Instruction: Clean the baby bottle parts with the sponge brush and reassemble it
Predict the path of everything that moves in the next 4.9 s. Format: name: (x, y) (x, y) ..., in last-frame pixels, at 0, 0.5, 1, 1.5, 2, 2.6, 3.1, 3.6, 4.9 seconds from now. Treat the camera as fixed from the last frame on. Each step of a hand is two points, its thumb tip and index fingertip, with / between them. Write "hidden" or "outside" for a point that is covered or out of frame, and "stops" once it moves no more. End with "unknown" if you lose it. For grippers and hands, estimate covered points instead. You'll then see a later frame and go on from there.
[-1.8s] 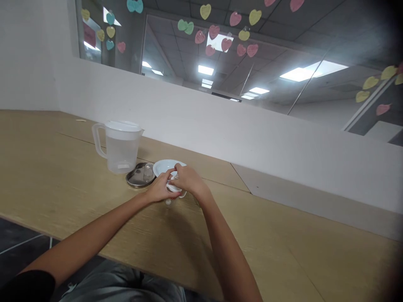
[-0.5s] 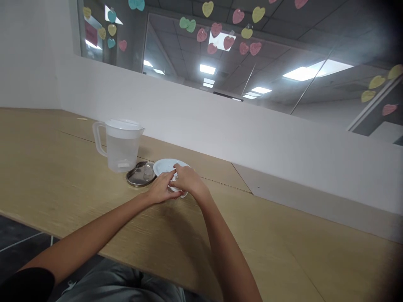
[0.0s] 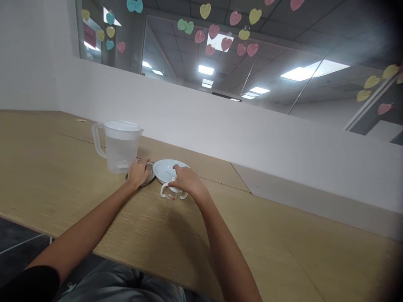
clear dome bottle cap: (148, 162) (150, 154) (175, 165) (177, 173) (175, 177) (175, 176) (180, 175) stops
left hand: (148, 166)/(152, 161) (150, 158)/(147, 150) (169, 175)/(168, 159) (180, 192)/(176, 166) stops
right hand: (169, 185)/(173, 170) (168, 185)/(174, 172) (174, 174)/(171, 157) (173, 182)/(178, 173) (174, 186)/(176, 175) (173, 189)/(175, 175) (175, 186)/(177, 173) (174, 179)/(174, 171) (174, 179)/(175, 168)

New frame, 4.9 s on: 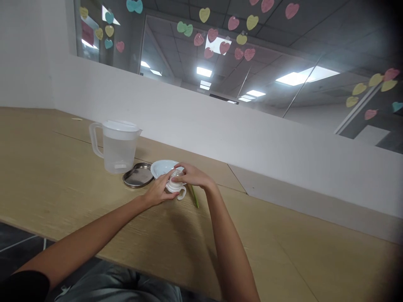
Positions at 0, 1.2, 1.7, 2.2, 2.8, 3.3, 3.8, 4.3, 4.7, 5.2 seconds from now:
white screw collar ring: (176, 183) (175, 183) (175, 182) (173, 183) (177, 183) (177, 183) (177, 181) (179, 170) (185, 155) (188, 159)
silicone nipple with weighted straw: hidden (176, 177) (176, 177) (177, 178) (178, 179) (179, 178) (178, 177) (181, 166) (189, 152) (193, 156)
left hand: (178, 192)/(176, 169) (178, 192)/(177, 171) (178, 192)/(176, 171) (178, 192)/(173, 167) (180, 195)/(174, 164) (180, 194)/(175, 165) (180, 194)/(177, 166) (180, 194)/(178, 170) (176, 181)/(175, 167) (168, 173)/(167, 171)
right hand: (172, 180)/(173, 169) (177, 176)/(176, 174) (182, 166)/(179, 167) (172, 187)/(175, 180) (181, 189)/(171, 184) (177, 172)/(179, 174) (185, 175)/(174, 173) (190, 163)/(179, 158) (198, 149)/(190, 145) (199, 154)/(194, 149)

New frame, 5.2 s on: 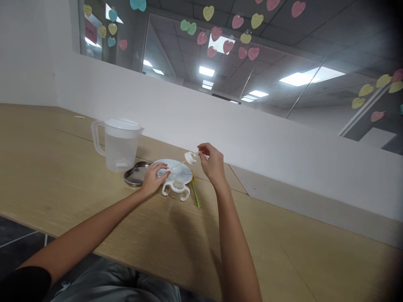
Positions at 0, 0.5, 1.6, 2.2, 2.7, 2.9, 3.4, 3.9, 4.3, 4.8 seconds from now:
white screw collar ring: (191, 158) (188, 167) (182, 170) (168, 172) stops
silicone nipple with weighted straw: (195, 155) (193, 164) (185, 167) (171, 170) hidden hidden hidden (171, 170) stops
left hand: (169, 171)/(169, 170) (165, 172)/(164, 171) (167, 172)/(167, 163) (171, 177)/(171, 164) (171, 177)/(170, 166) (170, 177)/(170, 167) (170, 177)/(170, 166) (172, 179)/(171, 166) stops
right hand: (202, 153)/(197, 148) (200, 163)/(196, 160) (187, 163)/(185, 165) (170, 172)/(169, 169) (171, 172)/(169, 171) (170, 172)/(169, 171) (171, 171)/(169, 171) (175, 172)/(169, 173) (175, 172)/(169, 171) (173, 171)/(172, 169)

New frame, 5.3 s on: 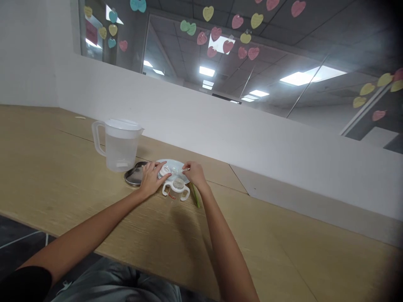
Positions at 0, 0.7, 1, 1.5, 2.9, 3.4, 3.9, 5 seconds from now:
translucent plastic pitcher: (122, 145) (122, 145) (122, 145) (124, 145) (141, 145) (143, 142) (153, 152) (127, 144)
left hand: (170, 174)/(167, 162) (168, 174)/(167, 176) (111, 147)/(102, 137) (107, 142)/(110, 149) (129, 129)/(122, 133) (127, 131)/(126, 137) (140, 132)/(138, 136) (107, 137)/(107, 146)
right hand: (184, 172)/(182, 169) (183, 176)/(179, 176) (201, 163)/(196, 166) (215, 193)/(209, 195) (212, 194)/(208, 195) stops

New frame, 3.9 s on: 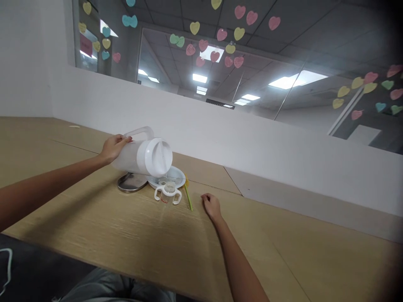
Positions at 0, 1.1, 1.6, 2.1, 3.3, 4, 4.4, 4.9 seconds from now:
translucent plastic pitcher: (144, 157) (119, 150) (119, 153) (114, 153) stops
yellow sponge brush with green handle: (189, 194) (189, 194) (189, 194) (188, 187) (185, 177) (180, 179) stops
silicone nipple with weighted straw: hidden hidden hidden hidden (168, 175) (167, 170) (160, 169) (160, 168)
left hand: (131, 138)/(129, 143) (99, 144)/(100, 153) (105, 146)/(109, 153) unknown
right hand: (205, 196)/(201, 197) (205, 196)/(201, 198) (204, 197)/(200, 198) (190, 198)/(189, 200) (189, 191)/(185, 190) (185, 195)/(183, 193) (186, 193)/(183, 190) (187, 192)/(185, 189)

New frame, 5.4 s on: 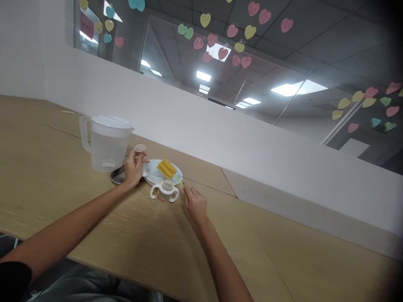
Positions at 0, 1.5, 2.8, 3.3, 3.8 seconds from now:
silicone nipple with weighted straw: (140, 151) (128, 171) stops
left hand: (146, 155)/(148, 154) (161, 174)/(157, 177) (155, 170)/(157, 161) (154, 170)/(154, 156) (154, 171)/(161, 159)

